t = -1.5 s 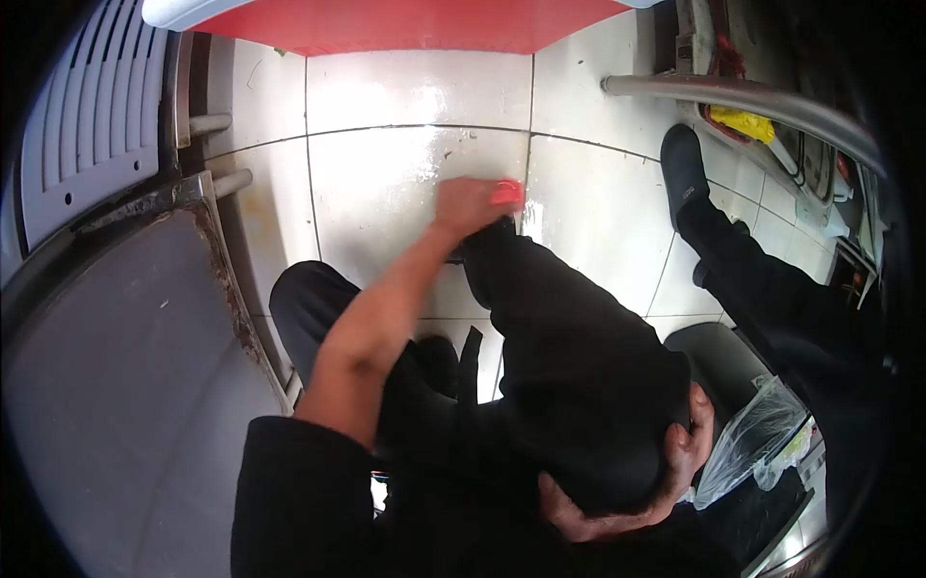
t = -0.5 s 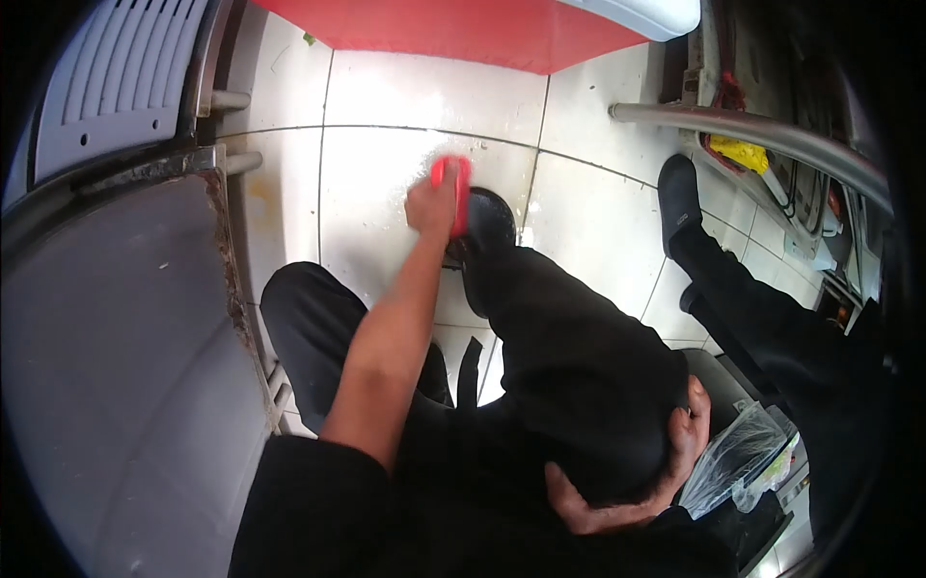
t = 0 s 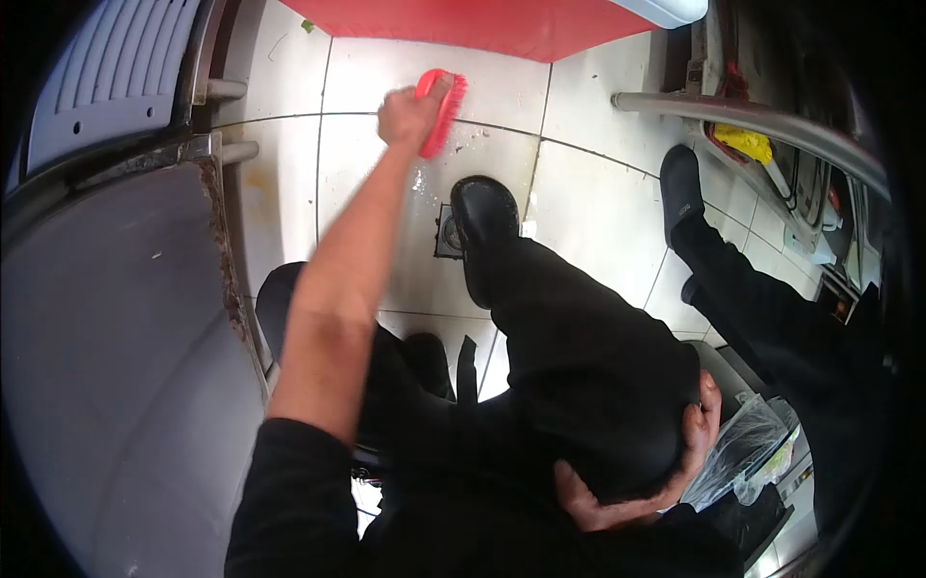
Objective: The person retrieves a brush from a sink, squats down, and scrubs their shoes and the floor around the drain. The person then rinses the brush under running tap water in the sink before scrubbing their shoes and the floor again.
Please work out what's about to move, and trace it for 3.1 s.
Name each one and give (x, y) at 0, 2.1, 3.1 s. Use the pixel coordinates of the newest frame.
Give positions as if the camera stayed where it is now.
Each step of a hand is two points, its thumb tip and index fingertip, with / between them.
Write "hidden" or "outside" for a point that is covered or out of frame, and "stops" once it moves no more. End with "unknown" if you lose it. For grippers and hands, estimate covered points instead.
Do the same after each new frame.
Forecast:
red scrub brush: (440, 110) (389, 385) hidden
left hand: (448, 84)/(425, 115) (398, 371)/(391, 372) unknown

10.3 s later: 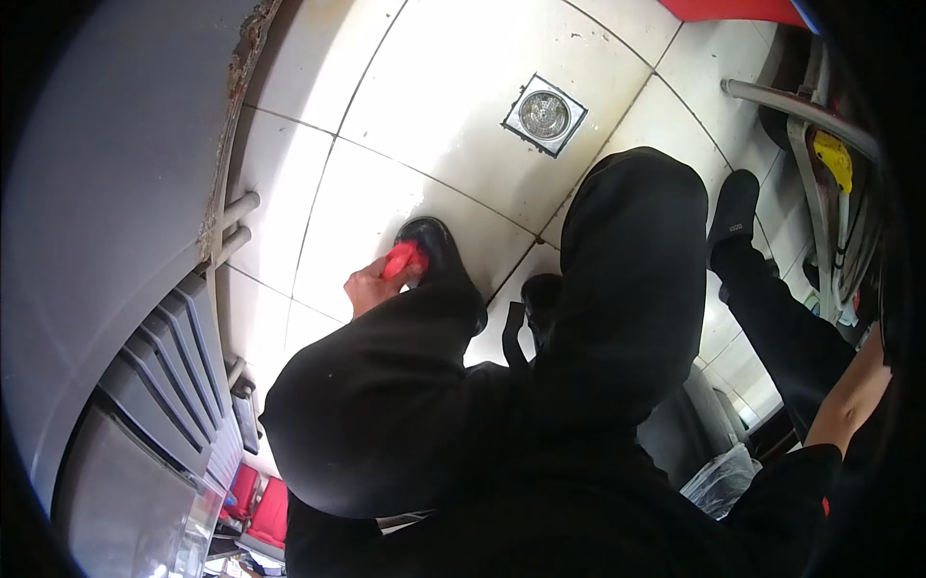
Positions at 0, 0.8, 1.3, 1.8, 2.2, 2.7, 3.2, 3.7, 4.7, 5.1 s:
red scrub brush: hidden hidden (467, 230) (341, 144) (206, 334) hidden hidden hidden hidden hidden

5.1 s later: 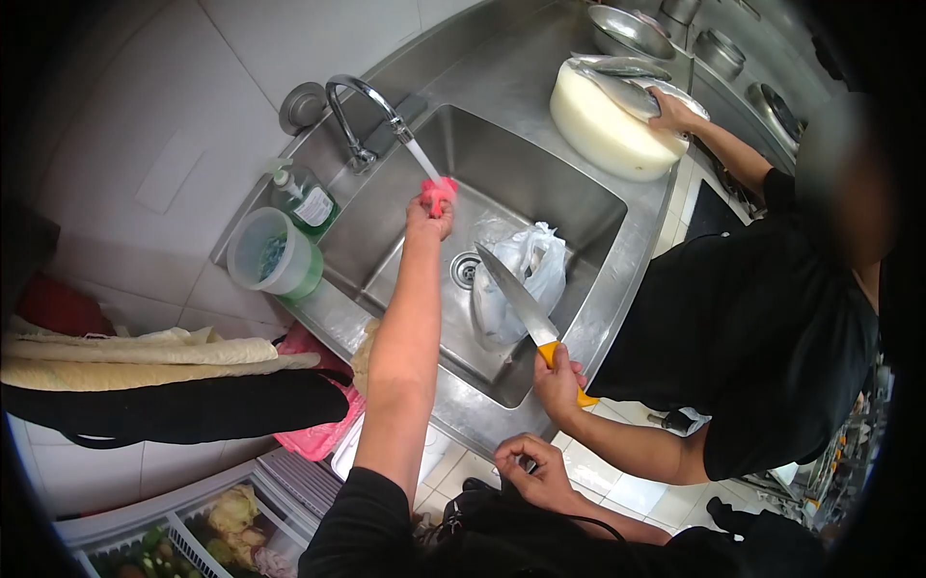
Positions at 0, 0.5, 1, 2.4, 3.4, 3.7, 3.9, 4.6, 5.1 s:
red scrub brush: (437, 195) (443, 212) (444, 218) (407, 275) outside outside outside outside (490, 577)
left hand: (416, 190)/(429, 194) (425, 197)/(437, 201) (431, 201)/(438, 209) (410, 264)/(407, 269) outside outside outside outside (491, 571)/(481, 576)
right hand: (501, 463)/(501, 458) (517, 474)/(513, 468) (497, 468)/(494, 463) (365, 162)/(365, 162) (496, 472)/(490, 458) (523, 478)/(510, 469) (512, 476)/(502, 457) (504, 466)/(496, 449) (506, 463)/(497, 449)

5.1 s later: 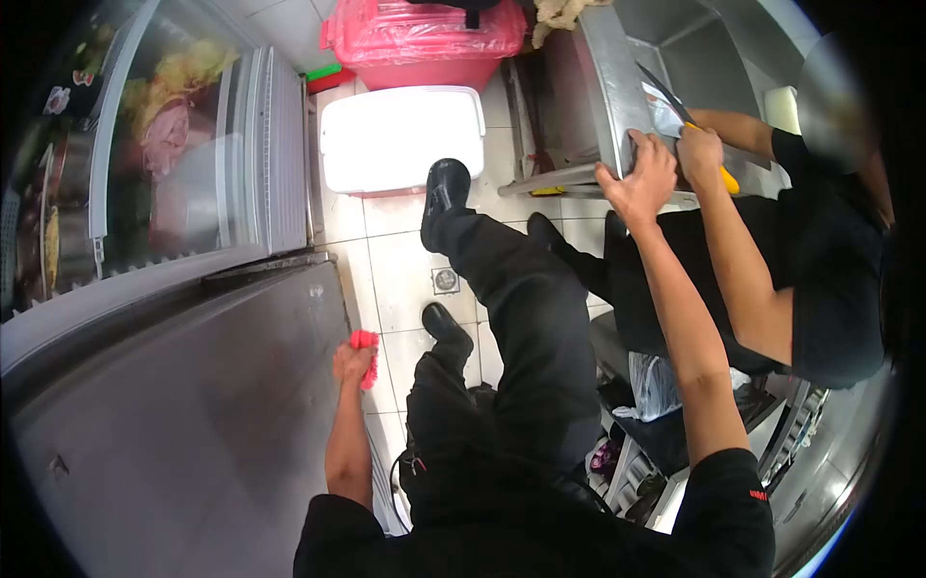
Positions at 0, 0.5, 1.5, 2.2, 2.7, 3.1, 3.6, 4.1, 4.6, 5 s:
red scrub brush: (363, 355) (405, 200) (431, 149) (403, 177) (397, 172) (471, 184) (471, 191) (466, 149) (419, 157) (419, 154)
left hand: (375, 346)/(354, 345) (409, 192)/(401, 195) (437, 155)/(426, 144) (410, 178)/(395, 187) (405, 175)/(386, 178) (490, 193)/(487, 192) (489, 198)/(486, 199) (468, 153)/(459, 145) (426, 150)/(416, 166) (427, 157)/(410, 158)

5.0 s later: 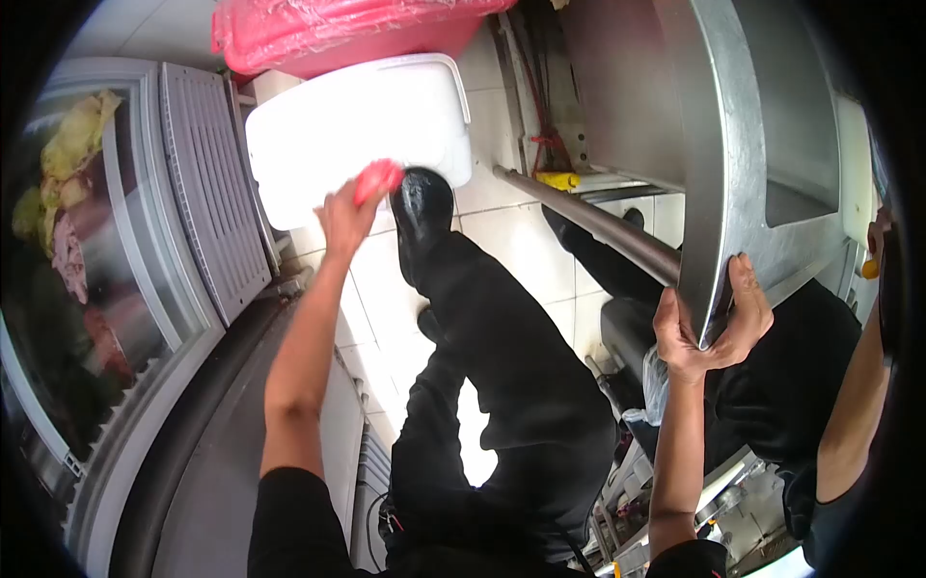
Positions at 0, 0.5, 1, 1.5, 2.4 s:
red scrub brush: (376, 182) (465, 219) (410, 137) (429, 178) (366, 396)
left hand: (386, 188)/(365, 186) (489, 230)/(485, 232) (423, 151)/(406, 135) (444, 191)/(419, 177) (374, 394)/(357, 392)

